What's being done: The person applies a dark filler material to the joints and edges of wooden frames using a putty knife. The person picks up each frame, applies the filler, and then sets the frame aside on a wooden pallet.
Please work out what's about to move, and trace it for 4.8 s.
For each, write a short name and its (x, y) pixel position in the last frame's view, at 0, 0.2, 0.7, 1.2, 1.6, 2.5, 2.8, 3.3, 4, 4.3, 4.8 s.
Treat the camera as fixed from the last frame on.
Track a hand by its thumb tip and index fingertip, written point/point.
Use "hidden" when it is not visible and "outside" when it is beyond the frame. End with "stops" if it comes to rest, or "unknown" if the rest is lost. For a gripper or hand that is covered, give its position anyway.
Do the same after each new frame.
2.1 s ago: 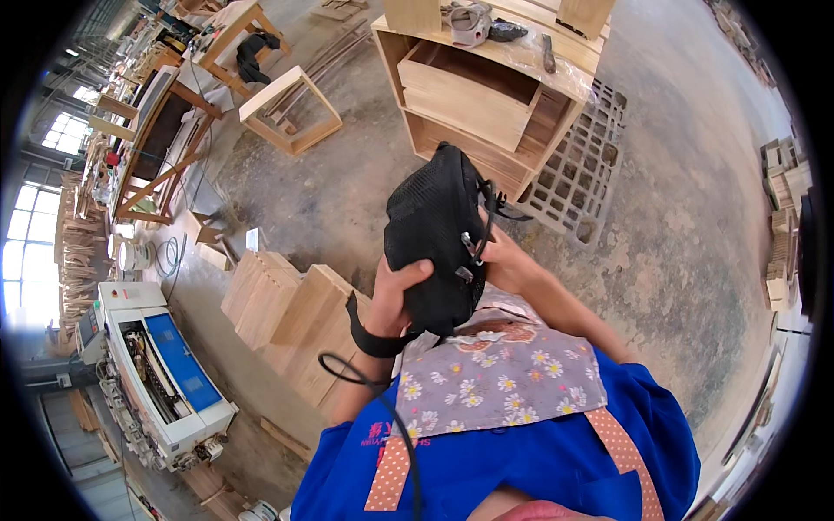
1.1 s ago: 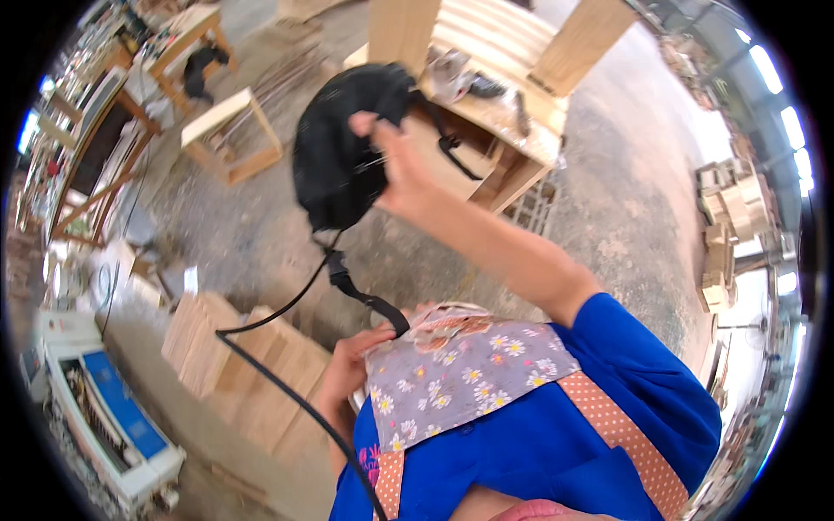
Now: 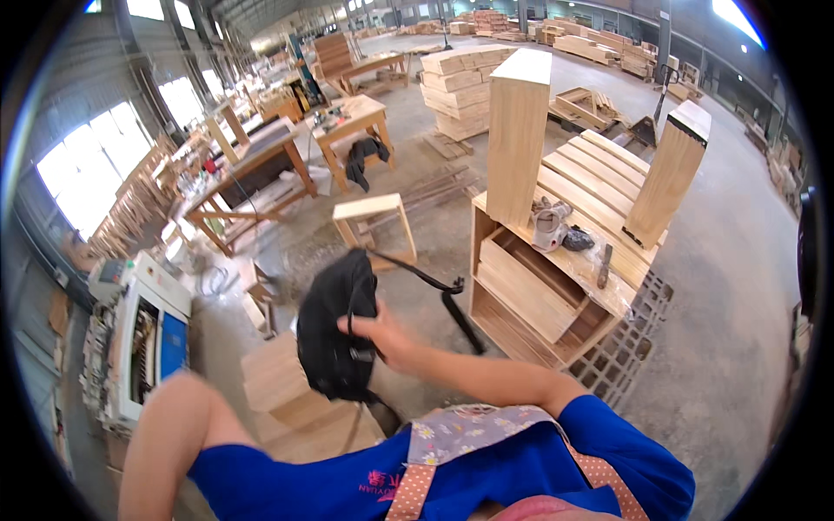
black zippered pouch: (338, 326) (331, 358) (301, 401) (336, 396) (354, 414) (308, 412) (313, 451) hidden hidden hidden hidden
right hand: (343, 326)/(354, 306) (334, 354)/(342, 335) (307, 414)/(309, 369) (337, 422)/(352, 354) (371, 432)/(364, 377) (549, 474)/(546, 475) (547, 475)/(543, 476) (544, 485)/(536, 486) (569, 507)/(539, 500) (581, 493)/(541, 484) (541, 467)/(539, 465)

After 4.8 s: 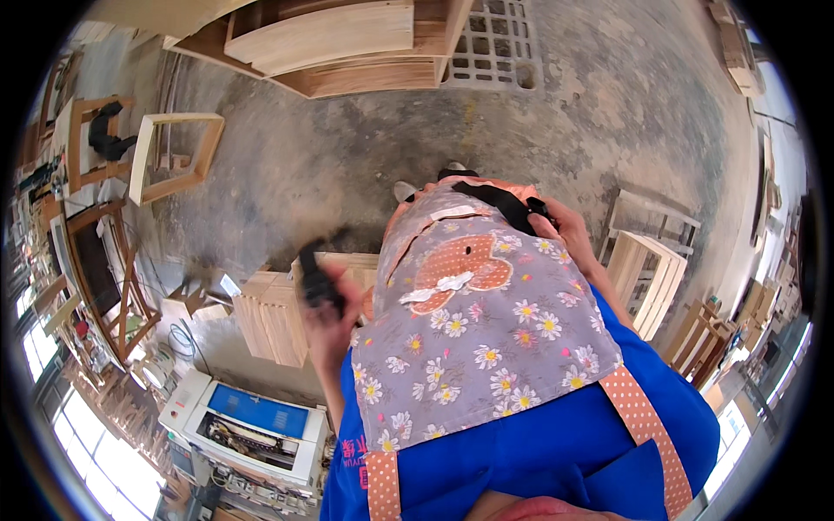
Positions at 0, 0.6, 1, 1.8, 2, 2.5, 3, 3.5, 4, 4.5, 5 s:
left hand: (326, 273)/(337, 263) (380, 234)/(381, 223) (394, 233)/(382, 210) (441, 247)/(440, 214) (440, 248)/(438, 213) (448, 247)/(442, 221) (446, 237)/(434, 208) (445, 238)/(438, 217) (440, 232)/(438, 218) (442, 222)/(437, 211) (374, 253)/(370, 235)
right hand: (538, 216)/(531, 207) (488, 215)/(500, 206) (476, 201)/(474, 223) (453, 212)/(451, 232) (453, 203)/(447, 226) (451, 188)/(460, 214) (464, 234)/(466, 225) (473, 226)/(484, 221) (453, 227)/(463, 220) (505, 234)/(493, 220) (500, 223)/(490, 210)

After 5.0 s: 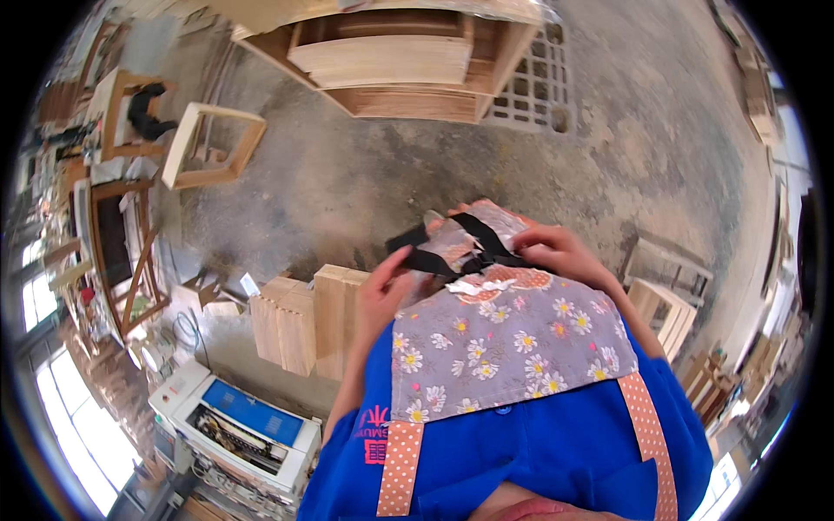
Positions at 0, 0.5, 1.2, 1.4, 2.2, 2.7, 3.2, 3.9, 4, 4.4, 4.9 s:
left hand: (409, 273)/(406, 257) (402, 303)/(404, 296) (404, 289)/(405, 287) (388, 279)/(390, 278) (368, 46)/(374, 24) (375, 19)/(381, 2) outside outside outside outside outside
right hand: (528, 255)/(519, 243) (554, 256)/(554, 257) (587, 192)/(584, 183) (582, 142)/(575, 130) outside (405, 12)/(412, 14) outside (341, 6)/(342, 1) (340, 11)/(342, 6) (365, 22)/(366, 18) (360, 49)/(356, 45)

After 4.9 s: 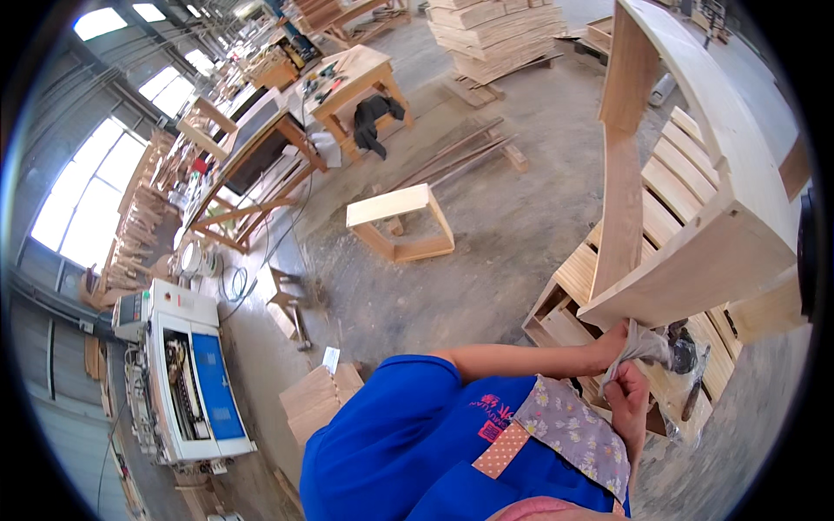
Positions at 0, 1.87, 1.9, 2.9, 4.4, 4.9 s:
left hand: (646, 330)/(656, 334) (642, 354)/(654, 337) (645, 350)/(655, 335) (675, 377)/(681, 364) (672, 392)/(670, 378) (676, 413)/(674, 406)
right hand: (609, 387)/(611, 385) (664, 357)/(667, 352) (666, 359)/(669, 354) (685, 387)/(687, 370) (754, 380)/(760, 359) (722, 350)/(739, 335)

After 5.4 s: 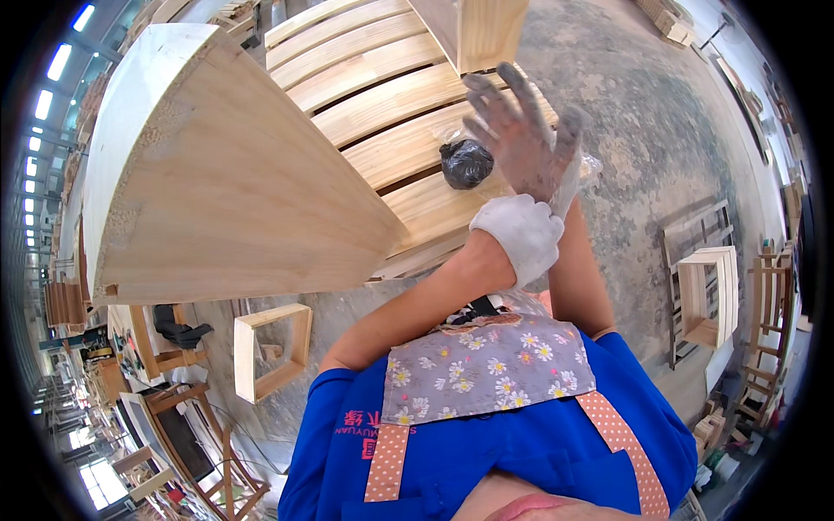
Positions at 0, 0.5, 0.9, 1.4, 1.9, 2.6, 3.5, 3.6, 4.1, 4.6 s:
putty knife: (527, 143) (527, 143) (510, 151) (492, 159) (532, 138) (503, 202) (526, 203) (527, 203) (525, 203) (519, 201)
dark filler in plastic wrap: (467, 163) (463, 160) (475, 169) (459, 178) (457, 182) (464, 177) stops
left hand: (548, 242)/(539, 237) (472, 173)/(437, 158) (481, 188)/(446, 146) (464, 189)/(449, 151) (465, 193)/(447, 159) (458, 195)/(459, 152) (468, 186)/(461, 153) (470, 184)/(465, 156) (479, 185)/(472, 164) (477, 190)/(474, 166)
right hand: (570, 107)/(493, 78) (478, 169)/(475, 134) (485, 185)/(479, 154) (515, 180)/(519, 156) (563, 166)/(548, 168) (525, 231)/(523, 215) (548, 217)/(526, 223) (548, 220)/(527, 226) (543, 228)/(531, 223) (533, 230)/(525, 218)

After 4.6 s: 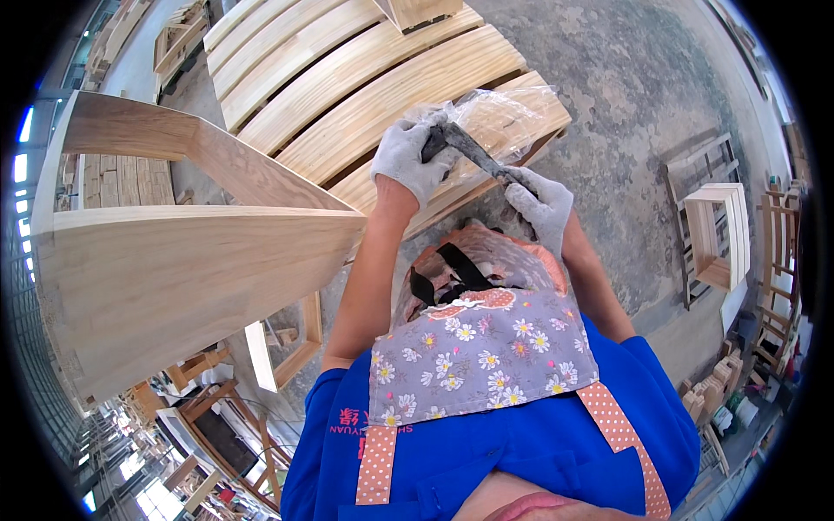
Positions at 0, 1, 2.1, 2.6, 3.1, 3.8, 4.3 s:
putty knife: (490, 164) (495, 168) (512, 155) (482, 140) (256, 161) (224, 158) (154, 70)
dark filler in plastic wrap: (435, 141) (451, 141) (432, 150) (421, 185) stops
wooden drawer frame: (182, 244) (182, 244) (182, 244) (182, 244) (209, 125) stops
left hand: (449, 151)/(441, 126) (445, 151)/(447, 122) (441, 157)/(389, 116) (234, 429)/(186, 394) (262, 203)/(242, 188) (260, 189)/(241, 174) (258, 196)/(237, 181)
right hand: (514, 191)/(506, 176) (521, 191)/(506, 186) (542, 179)/(513, 168) (529, 157)/(464, 156) (340, 209)/(283, 141) (305, 210)/(253, 172) (261, 141)/(193, 89)

